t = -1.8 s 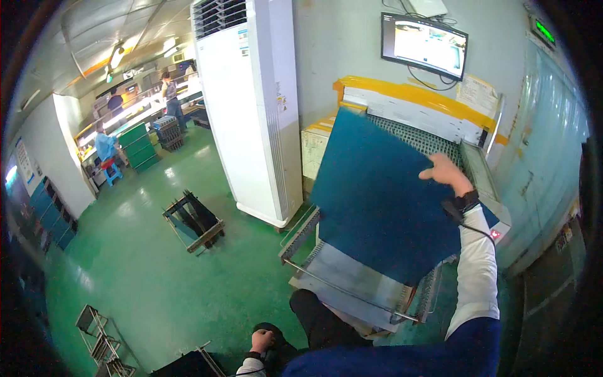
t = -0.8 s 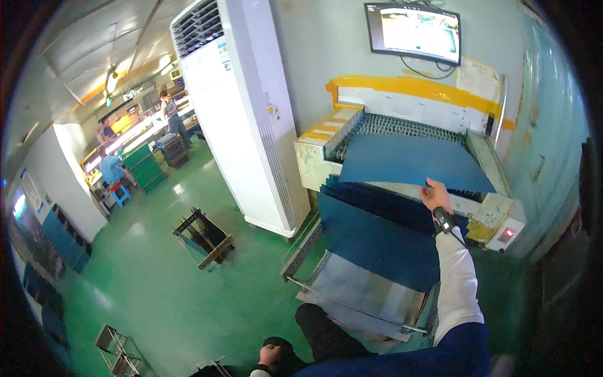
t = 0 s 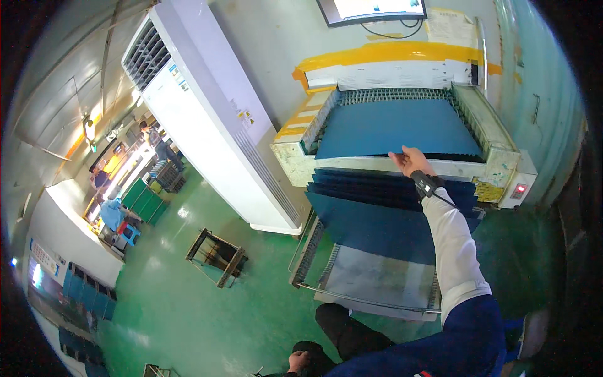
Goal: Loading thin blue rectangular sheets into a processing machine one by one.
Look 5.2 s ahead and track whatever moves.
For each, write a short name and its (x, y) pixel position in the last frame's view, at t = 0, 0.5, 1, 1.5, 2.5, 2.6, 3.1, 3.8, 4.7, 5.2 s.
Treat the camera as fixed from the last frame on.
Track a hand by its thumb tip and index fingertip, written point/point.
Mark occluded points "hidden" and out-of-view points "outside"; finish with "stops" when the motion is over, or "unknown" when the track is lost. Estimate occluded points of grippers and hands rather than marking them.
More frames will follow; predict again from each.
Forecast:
thin blue rectangular sheet: (396, 128) (380, 112) stops
right hand: (403, 145)/(400, 149) (389, 145)/(391, 142) (391, 147)/(395, 135) (396, 154)/(400, 141) (398, 229)/(394, 209) (389, 232)/(384, 214) (395, 218)/(398, 209) (399, 208)/(401, 198) stops

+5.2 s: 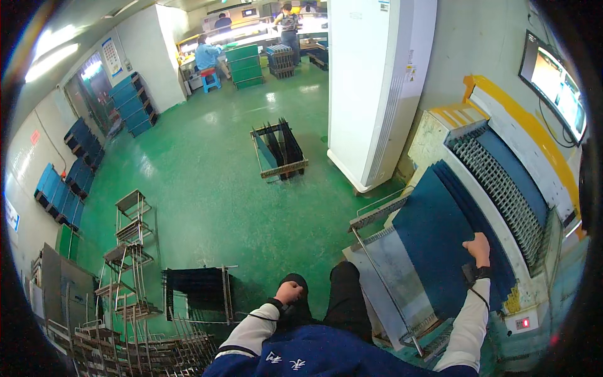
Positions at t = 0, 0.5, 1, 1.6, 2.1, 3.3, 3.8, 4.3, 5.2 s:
thin blue rectangular sheet: (441, 239) (442, 239) (441, 239) (441, 239) (441, 239) (441, 240) (441, 239) (441, 239) (456, 235)
right hand: (465, 245)/(472, 240) (467, 245)/(473, 240) (466, 245)/(471, 241) (465, 245)/(472, 240) (466, 245)/(473, 239) (466, 244)/(472, 240) (465, 244)/(471, 240) (465, 245)/(475, 235) (486, 234)/(491, 225)

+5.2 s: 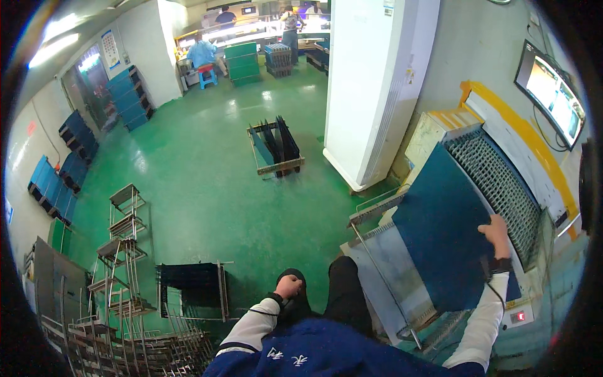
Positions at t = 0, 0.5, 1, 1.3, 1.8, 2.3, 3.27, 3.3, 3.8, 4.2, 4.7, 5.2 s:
thin blue rectangular sheet: (452, 231) (492, 211) (521, 177) (513, 197) (517, 188) (521, 185) (522, 180) stops
right hand: (481, 230)/(486, 222) (534, 233)/(537, 223) (517, 227)/(516, 223) (503, 217)/(501, 218) (501, 202)/(495, 202) (487, 203)/(494, 200) (485, 202)/(492, 199) (483, 204)/(491, 200) (459, 239)/(470, 227) (458, 240)/(462, 237) (458, 239)/(464, 234) (459, 236)/(466, 233)

